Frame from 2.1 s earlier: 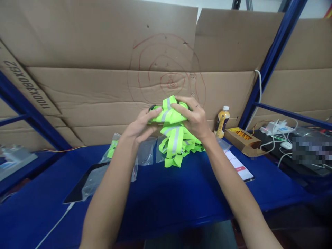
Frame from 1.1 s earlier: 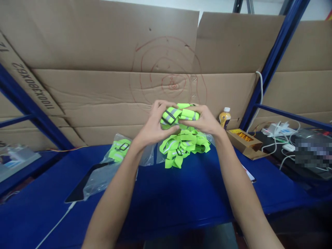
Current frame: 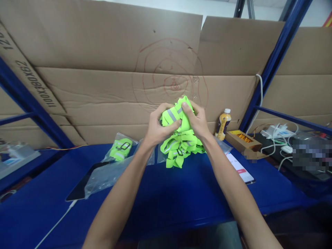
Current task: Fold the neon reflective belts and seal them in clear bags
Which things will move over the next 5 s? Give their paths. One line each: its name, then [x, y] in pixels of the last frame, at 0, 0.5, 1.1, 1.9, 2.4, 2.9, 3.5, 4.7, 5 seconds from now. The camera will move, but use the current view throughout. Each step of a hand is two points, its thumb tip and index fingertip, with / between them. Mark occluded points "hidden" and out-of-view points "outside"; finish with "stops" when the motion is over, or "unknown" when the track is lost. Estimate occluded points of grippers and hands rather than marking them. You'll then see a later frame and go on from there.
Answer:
neon reflective belt: [176, 115] [182, 114] [174, 119] [169, 121] [180, 118] [177, 122] [168, 119] [178, 111] [174, 114]
left hand: [184, 122]/[178, 114] [172, 98]/[180, 106] [174, 109]/[173, 112] [168, 118]/[163, 118] [172, 109]/[180, 103] unknown
right hand: [181, 103]/[177, 105] [183, 104]/[183, 107] [182, 105]/[176, 113] [183, 102]/[174, 104] [186, 102]/[187, 107] [179, 118]/[172, 110] [172, 99]/[161, 113] [186, 95]/[182, 109] [179, 102]/[178, 115]

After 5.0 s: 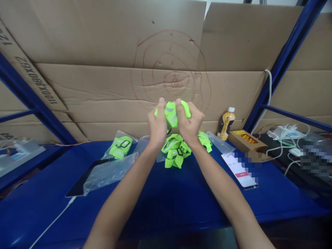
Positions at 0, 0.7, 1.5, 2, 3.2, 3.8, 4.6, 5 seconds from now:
neon reflective belt: [172, 113] [167, 115] [169, 119] [171, 115] [169, 116] [170, 116] [178, 121] [176, 119]
left hand: [161, 95]/[168, 111] [155, 104]/[157, 118] [161, 102]/[159, 121] [179, 110]/[166, 114] [169, 110]/[164, 119] [168, 107]/[166, 114] [177, 115]/[174, 93] [175, 116]/[176, 96]
right hand: [177, 99]/[177, 114] [170, 101]/[165, 102] [173, 96]/[179, 117] [186, 91]/[177, 107] [166, 105]/[170, 116] [176, 107]/[174, 103] [165, 111]/[167, 111] [164, 112]/[170, 110]

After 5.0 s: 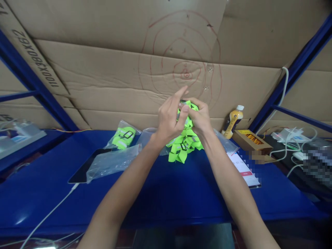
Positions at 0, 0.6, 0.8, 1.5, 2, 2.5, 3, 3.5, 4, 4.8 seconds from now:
neon reflective belt: [188, 113] [207, 108] [206, 107] [207, 101] [202, 106] [201, 106] [194, 109] [181, 108] [174, 118] [192, 142]
clear zip bag: [147, 138] [147, 138] [153, 141] [191, 110] [174, 117] [168, 117] [176, 113] [171, 110] [178, 114] [196, 138]
left hand: [189, 108]/[190, 87] [163, 138]/[151, 132] [157, 138]/[147, 125] [200, 130]/[186, 88] [197, 132]/[188, 91] [200, 130]/[192, 86] [196, 124]/[186, 98] [184, 124]/[177, 101] [184, 124]/[178, 107] [191, 110]/[187, 112]
right hand: [176, 104]/[180, 103] [207, 95]/[211, 96] [205, 95]/[209, 96] [207, 89]/[209, 89] [188, 102]/[191, 100] [186, 107]/[188, 102] [187, 101]/[187, 99] [181, 115]/[184, 91] [176, 118]/[175, 119] [191, 113]/[195, 115]

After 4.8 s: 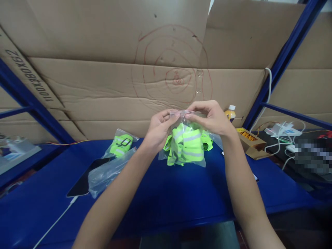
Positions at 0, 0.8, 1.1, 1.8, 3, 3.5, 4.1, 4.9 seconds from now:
neon reflective belt: [187, 144] [180, 138] [183, 140] [179, 140] [177, 143] [177, 139] stops
clear zip bag: [187, 140] [181, 135] [183, 136] [178, 137] [177, 141] [176, 136] stops
left hand: [184, 114]/[180, 115] [184, 114]/[174, 118] [181, 112]/[178, 113] [184, 116]/[182, 120] [182, 120]/[178, 119] [179, 118]/[175, 118] [181, 120]/[177, 120] [176, 115]/[176, 118]
right hand: [183, 117]/[187, 118] [178, 120]/[186, 120] [181, 118]/[189, 119] [178, 121]/[185, 122] [185, 122]/[191, 122] [189, 122]/[196, 123] [181, 124]/[187, 125] [174, 121]/[184, 123]

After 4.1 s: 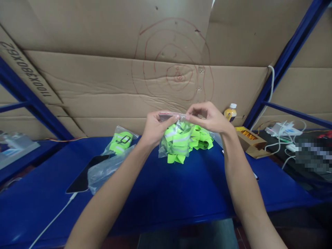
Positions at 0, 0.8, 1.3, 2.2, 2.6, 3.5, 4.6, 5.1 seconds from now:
neon reflective belt: [177, 138] [178, 136] [157, 128] [140, 144] [139, 145] [140, 141] stops
clear zip bag: [177, 135] [177, 133] [157, 124] [142, 142] stops
neon reflective belt: [201, 137] [201, 137] [201, 137] [201, 137] [194, 138] [225, 104] [197, 135] [197, 133]
left hand: [183, 117]/[179, 117] [178, 112]/[177, 115] [162, 117]/[155, 119] [150, 136]/[140, 131] [150, 134]/[141, 132] [175, 112]/[181, 106] [179, 108]/[172, 115] [179, 100]/[173, 104]
right hand: [183, 121]/[189, 122] [176, 118]/[185, 121] [192, 98]/[196, 105] [194, 108]/[198, 114] [188, 143]/[186, 133] [243, 79]/[255, 67] [180, 121]/[176, 121] [181, 109]/[182, 108]

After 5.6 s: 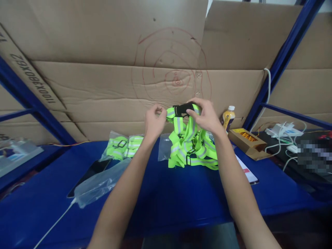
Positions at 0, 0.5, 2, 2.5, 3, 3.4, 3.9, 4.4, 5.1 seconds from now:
neon reflective belt: [189, 138] [194, 138] [178, 127] [174, 133] [169, 140] [186, 138] [187, 140] stops
right hand: [187, 111]/[185, 107] [182, 110]/[182, 110] [278, 108]/[280, 106] unknown

